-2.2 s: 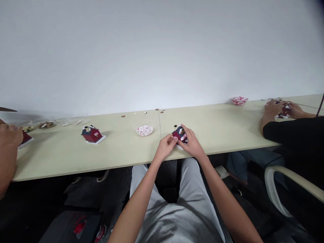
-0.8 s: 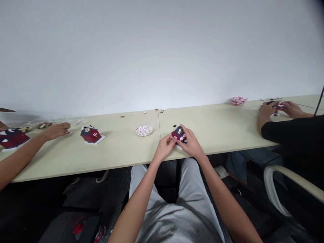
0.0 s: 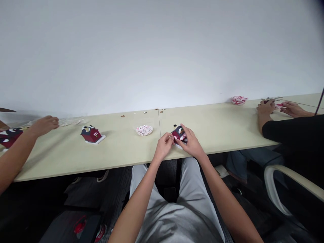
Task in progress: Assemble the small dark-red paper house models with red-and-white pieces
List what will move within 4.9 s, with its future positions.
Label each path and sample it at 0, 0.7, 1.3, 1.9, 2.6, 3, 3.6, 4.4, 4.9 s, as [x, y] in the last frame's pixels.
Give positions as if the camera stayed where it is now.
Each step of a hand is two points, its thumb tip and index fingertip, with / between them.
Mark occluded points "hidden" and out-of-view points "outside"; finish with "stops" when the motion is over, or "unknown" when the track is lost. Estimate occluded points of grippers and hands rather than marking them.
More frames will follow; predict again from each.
dark-red paper house model: [179, 135] [179, 135] [179, 135] [179, 135] [179, 135] [179, 135] [179, 135] [176, 136] [163, 140]
small red-and-white striped piece: [175, 138] [175, 138] [175, 137] [174, 137] [175, 137] [176, 137] [175, 137] [175, 139] [158, 143]
left hand: [173, 137]/[174, 138] [175, 137]/[174, 139] [174, 136]/[174, 139] [174, 136]/[175, 142] [174, 137]/[174, 138] [175, 137]/[175, 138] [177, 138]/[175, 139] [177, 140]/[173, 130] [167, 141]/[160, 132]
right hand: [177, 140]/[181, 124] [178, 139]/[181, 124] [177, 139]/[181, 124] [177, 139]/[181, 124] [179, 138]/[181, 124] [177, 139]/[181, 124] [177, 140]/[181, 124] [178, 141]/[181, 124] [165, 149]/[169, 130]

